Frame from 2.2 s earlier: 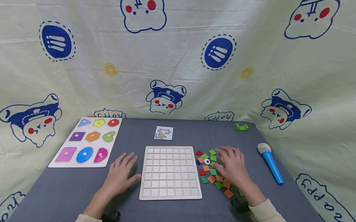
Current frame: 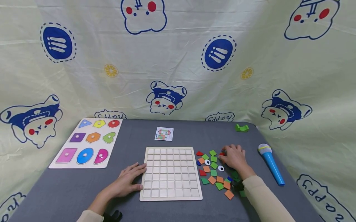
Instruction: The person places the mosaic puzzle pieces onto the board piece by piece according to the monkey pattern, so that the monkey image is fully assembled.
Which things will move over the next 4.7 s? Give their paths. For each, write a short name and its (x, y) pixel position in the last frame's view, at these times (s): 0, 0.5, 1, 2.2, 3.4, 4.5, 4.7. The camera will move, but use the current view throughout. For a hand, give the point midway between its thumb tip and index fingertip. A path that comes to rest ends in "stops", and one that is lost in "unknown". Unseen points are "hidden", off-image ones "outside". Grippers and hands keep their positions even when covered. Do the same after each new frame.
red quarter-circle tile: (222, 154) (222, 154) (222, 154) (182, 153) (158, 156) stops
right hand: (226, 152) (229, 154) (229, 155) (190, 153) (166, 155) (168, 155) (173, 152)

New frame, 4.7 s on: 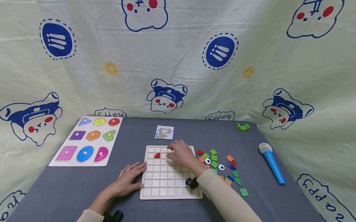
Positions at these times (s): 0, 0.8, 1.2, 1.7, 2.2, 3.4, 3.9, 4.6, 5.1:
light green square tile: (214, 158) (214, 158) (214, 158) (214, 158) (214, 157) (199, 153) (178, 155) (165, 155) (164, 155)
right hand: (173, 151) (211, 152) (220, 155) (222, 158) (221, 158) (207, 154) (186, 154) (174, 153) (173, 155)

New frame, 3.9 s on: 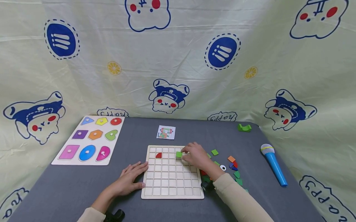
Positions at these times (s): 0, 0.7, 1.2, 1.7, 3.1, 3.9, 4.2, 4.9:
light green square tile: (179, 155) (166, 155) stops
light green square tile: (209, 155) (209, 155) (209, 155) (209, 155) (209, 155) (209, 155) (208, 156) (201, 157)
right hand: (188, 154) (176, 153) (174, 155) (174, 155) (215, 153) (214, 155) (215, 156) (208, 157)

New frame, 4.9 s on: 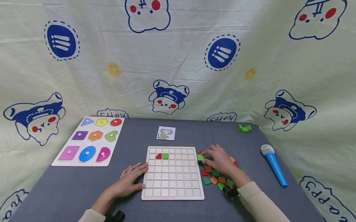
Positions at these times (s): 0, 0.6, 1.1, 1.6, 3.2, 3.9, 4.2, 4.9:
light green square tile: (201, 157) (182, 157) (175, 156) stops
right hand: (208, 158) (191, 156) (183, 154) (180, 155) (214, 152) (221, 152) stops

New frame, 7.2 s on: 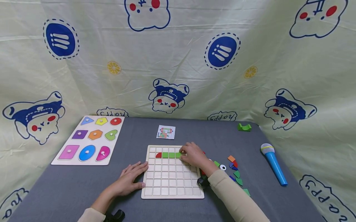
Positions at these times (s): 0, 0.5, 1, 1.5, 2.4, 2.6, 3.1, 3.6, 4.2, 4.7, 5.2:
red quarter-circle tile: (201, 152) (201, 152) (201, 152) (201, 152) (200, 151) (199, 150) (198, 150) (198, 150) (198, 151) (190, 154) (185, 154)
right hand: (186, 154) (195, 152) (208, 154) (208, 155) (207, 153) (206, 151) (205, 149) (203, 149) (203, 152) (194, 154) (190, 154)

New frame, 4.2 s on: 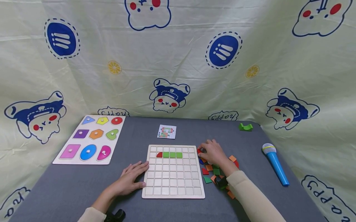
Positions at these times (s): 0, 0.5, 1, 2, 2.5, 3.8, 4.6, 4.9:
red quarter-circle tile: (199, 151) (191, 154) (185, 153) stops
right hand: (204, 152) (195, 154) (191, 154) (190, 154) (192, 153) (238, 164) stops

